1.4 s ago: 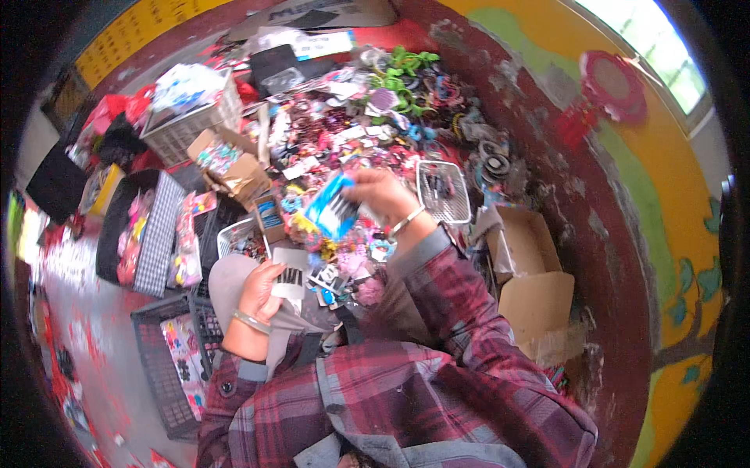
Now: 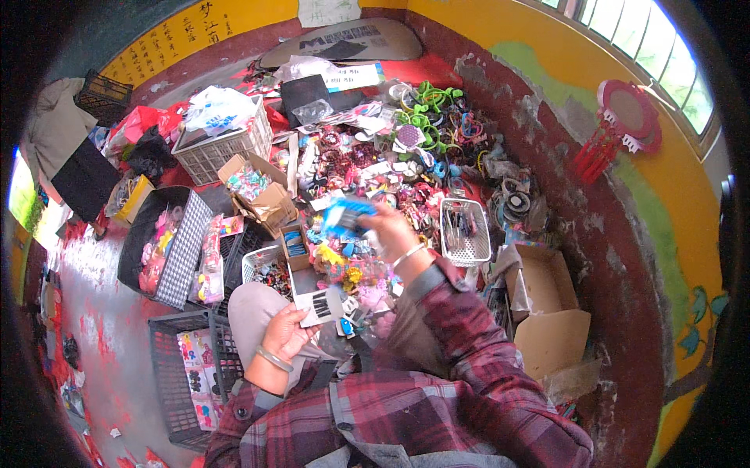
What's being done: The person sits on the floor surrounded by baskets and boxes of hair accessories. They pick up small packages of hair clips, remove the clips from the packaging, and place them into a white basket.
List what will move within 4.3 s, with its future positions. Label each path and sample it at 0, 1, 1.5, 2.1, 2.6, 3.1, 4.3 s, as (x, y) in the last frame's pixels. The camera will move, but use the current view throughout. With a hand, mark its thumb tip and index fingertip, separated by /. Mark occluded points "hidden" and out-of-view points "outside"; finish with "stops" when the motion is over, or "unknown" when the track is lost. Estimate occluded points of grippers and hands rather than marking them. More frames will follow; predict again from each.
blue hair clip cards, first bunch: (347, 218) (351, 231) (332, 270) (308, 280) (302, 281) (284, 279) (287, 293)
white card of black hair clips: (319, 307) (293, 262) (295, 271) (290, 250) (335, 251) (308, 275) (286, 272)
small white wiping cloth: (375, 242) (384, 255) hidden hidden (364, 278) (338, 278) (346, 243)
left hand: (306, 309)/(312, 296) (271, 271)/(284, 248) (289, 277)/(290, 258) (281, 272)/(302, 255) (275, 264)/(298, 253) (299, 289)/(302, 253) (281, 293)/(281, 250)
right hand: (366, 217)/(362, 208) (368, 229)/(363, 216) (345, 260)/(337, 250) (323, 272)/(316, 265) (346, 257)/(338, 251) (326, 253)/(321, 238) (348, 222)/(341, 224)

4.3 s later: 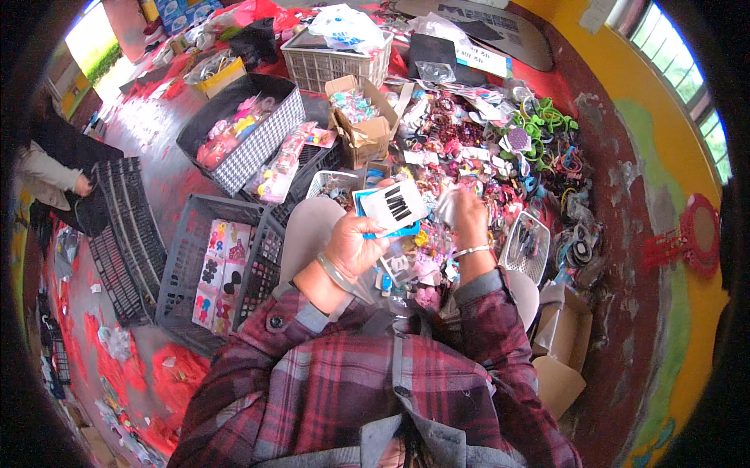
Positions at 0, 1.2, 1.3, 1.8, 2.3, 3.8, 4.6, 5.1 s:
blue hair clip cards, first bunch: (384, 227) (384, 234) (386, 236) (371, 208) (397, 233) (395, 224) (451, 205) (468, 212)
white card of black hair clips: (394, 206) (386, 214) (382, 213) (380, 203) (395, 208) (374, 208) (384, 208) hidden
small white wiping cloth: (446, 206) (392, 201) (393, 200) (420, 198) (448, 198) hidden (464, 247) (475, 250)
left hand: (381, 225)/(396, 182) (397, 226)/(405, 203) (397, 222)/(406, 204) (389, 211)/(404, 199) (382, 205)/(397, 189) (387, 212)/(404, 200) (370, 201)/(395, 187) (393, 229)/(402, 226)
right hand: (459, 187)/(449, 186) (404, 188)/(407, 187) (407, 183)/(409, 183) (391, 226)/(391, 195) (463, 185)/(455, 172) (432, 236)/(419, 227) (470, 222)/(472, 216) (486, 225)/(479, 213)

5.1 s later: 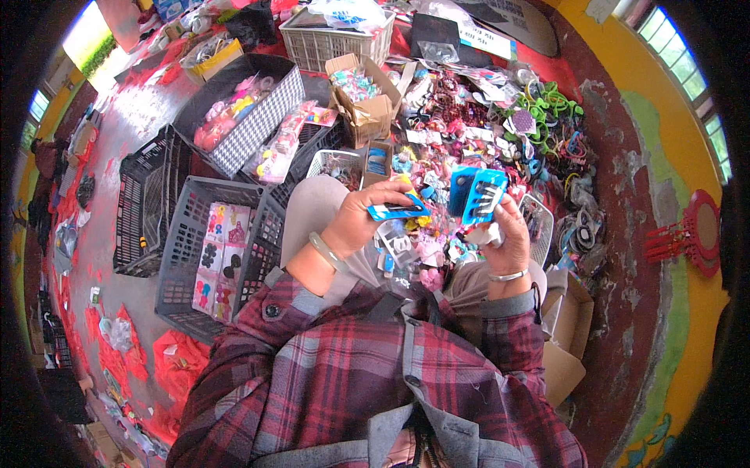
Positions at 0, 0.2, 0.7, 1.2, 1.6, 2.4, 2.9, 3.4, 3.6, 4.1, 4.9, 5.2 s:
blue hair clip cards, first bunch: (478, 194) (420, 221) (421, 228) (427, 197) (372, 135) (377, 154) stops
small white wiping cloth: (484, 234) (453, 246) (447, 252) (461, 231) (470, 217) (485, 230) (484, 228) (482, 225) (482, 225) (484, 227) (421, 246) (410, 249)
left hand: (400, 210)/(409, 207) (414, 223)/(418, 194) (404, 216)/(408, 189) (422, 195)/(426, 179) (366, 137)/(373, 131) (378, 169)/(379, 171) (373, 162)/(376, 163) (370, 164)/(372, 167) (374, 168)/(373, 170) (374, 167)/(373, 168) (381, 173)/(382, 165) (383, 170)/(386, 162)
right hand: (496, 208)/(489, 195) (450, 219)/(444, 213) (442, 228)/(436, 215) (446, 205)/(443, 198) (484, 210)/(477, 207) (485, 220)/(477, 219) (483, 217)/(475, 219) (481, 215)/(473, 217) (480, 216)/(472, 217) (483, 221)/(475, 219) (381, 273)/(381, 269) (398, 264)/(399, 263)

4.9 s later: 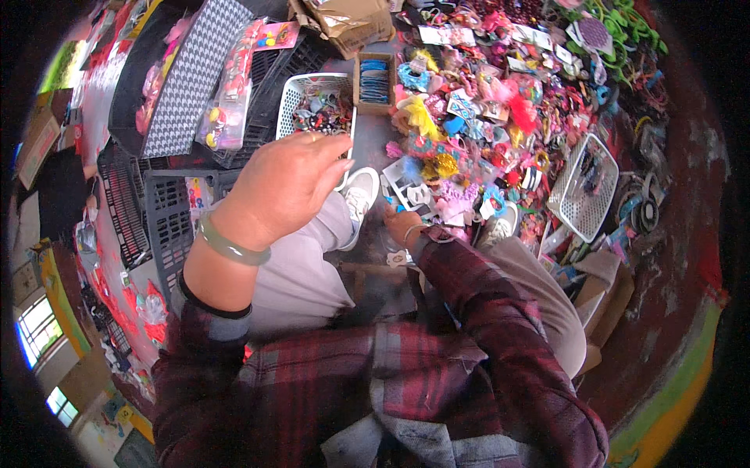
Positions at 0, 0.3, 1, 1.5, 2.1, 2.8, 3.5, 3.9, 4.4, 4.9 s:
small white wiping cloth: (443, 199) (432, 188) hidden hidden hidden (484, 180) (466, 377) hidden hidden hidden
blue hair clip cards, second bunch: (401, 216) (401, 216) (401, 216) (401, 216) (409, 207) (441, 172) (358, 435) outside (363, 457) (330, 413)
white card of black hair clips: hidden (385, 166) (385, 166) (390, 160) hidden hidden outside outside outside outside
clear packet with black and white card: (409, 185) (411, 171) (435, 177) (442, 164) (431, 194) (431, 194) hidden hidden hidden hidden
left hand: (343, 168)/(347, 146) (345, 164)/(352, 140) (350, 182)/(360, 151) (346, 179)/(356, 152) (348, 184)/(359, 158) (368, 153)/(384, 131) (343, 335)/(404, 325) (339, 374)/(408, 355) (383, 320)/(424, 305) (368, 284)/(391, 279)
right hand: (393, 224)/(394, 217) (416, 208)/(418, 206) (403, 185)/(410, 177) (415, 177)/(415, 172) (410, 214)/(411, 211) (477, 155)/(457, 134) (476, 372)/(464, 311) (420, 415)/(419, 416) (423, 387)/(414, 385) (410, 363)/(397, 358)

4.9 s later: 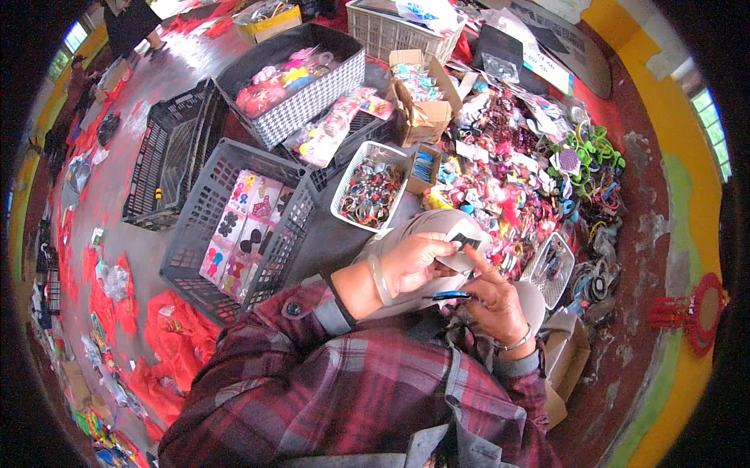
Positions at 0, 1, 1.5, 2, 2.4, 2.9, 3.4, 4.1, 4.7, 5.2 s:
small white wiping cloth: hidden (501, 303) (498, 303) (534, 298) hidden hidden hidden hidden (507, 290) (504, 270)
blue hair clip cards, second bunch: (450, 296) (468, 243) (464, 262) (470, 237) (478, 257) (471, 251) (475, 244) (483, 235) (457, 225) (439, 228)
white card of black hair clips: (462, 243) (544, 291) (522, 288) (548, 294) (549, 303) (550, 315) (526, 306) (494, 295) (508, 269) (426, 282)
left hand: (452, 244)/(463, 246) (466, 249)/(481, 238) (468, 250)/(483, 244) (461, 240)/(473, 221) (470, 246)/(482, 234) (464, 240)/(483, 231) (463, 221)/(482, 220) (458, 214)/(481, 214) (452, 225)/(461, 206) (438, 231)/(444, 213)
right hand: (471, 302)/(466, 294) (505, 277)/(498, 268) (503, 271)/(501, 252) (546, 269)/(534, 263) (500, 269)/(491, 271) (521, 276)/(514, 279) (478, 274)/(478, 256) (503, 252)/(489, 253) (521, 254)/(507, 253) (441, 273)/(446, 270)

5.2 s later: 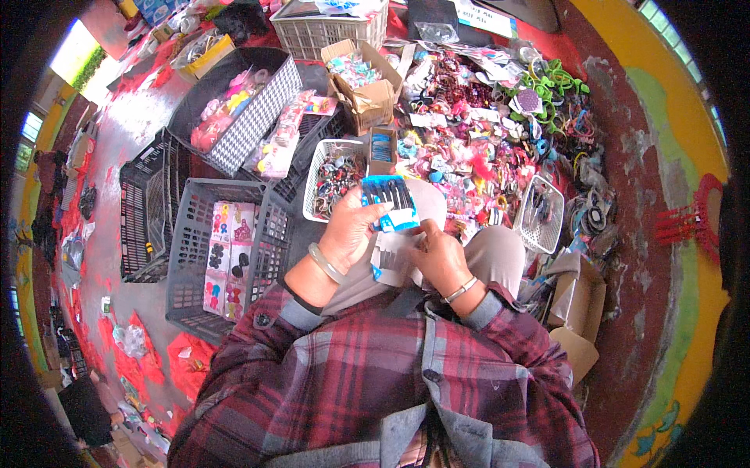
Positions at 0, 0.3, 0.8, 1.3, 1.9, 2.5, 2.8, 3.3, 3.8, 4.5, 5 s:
small white wiping cloth: (467, 224) (459, 212) (429, 212) (458, 217) (485, 208) (463, 214) (447, 226) (460, 209) (459, 203) (457, 194) (444, 207)
blue hair clip cards, second bunch: (389, 201) (412, 218) (416, 222) (429, 219) (426, 214) (430, 201) (434, 196) (440, 219) (435, 213) (432, 207) (419, 223)
left hand: (388, 204)/(390, 185) (414, 224)/(417, 205) (437, 240)/(443, 207) (433, 234)/(435, 214) (417, 212)/(423, 201) (428, 217)/(436, 196) (434, 223)/(442, 197) (437, 239)/(449, 217) (435, 236)/(449, 211) (422, 218)/(430, 188) (433, 229)/(443, 193)
right hand: (410, 244)/(416, 240) (466, 198)/(457, 186) (440, 217)/(436, 193) (465, 221)/(469, 195) (468, 204)/(479, 196) (458, 211)/(459, 203) (454, 219)/(458, 190) (465, 192)/(460, 186) (452, 189)/(449, 178) (466, 196)/(468, 182) (427, 194)/(426, 171)

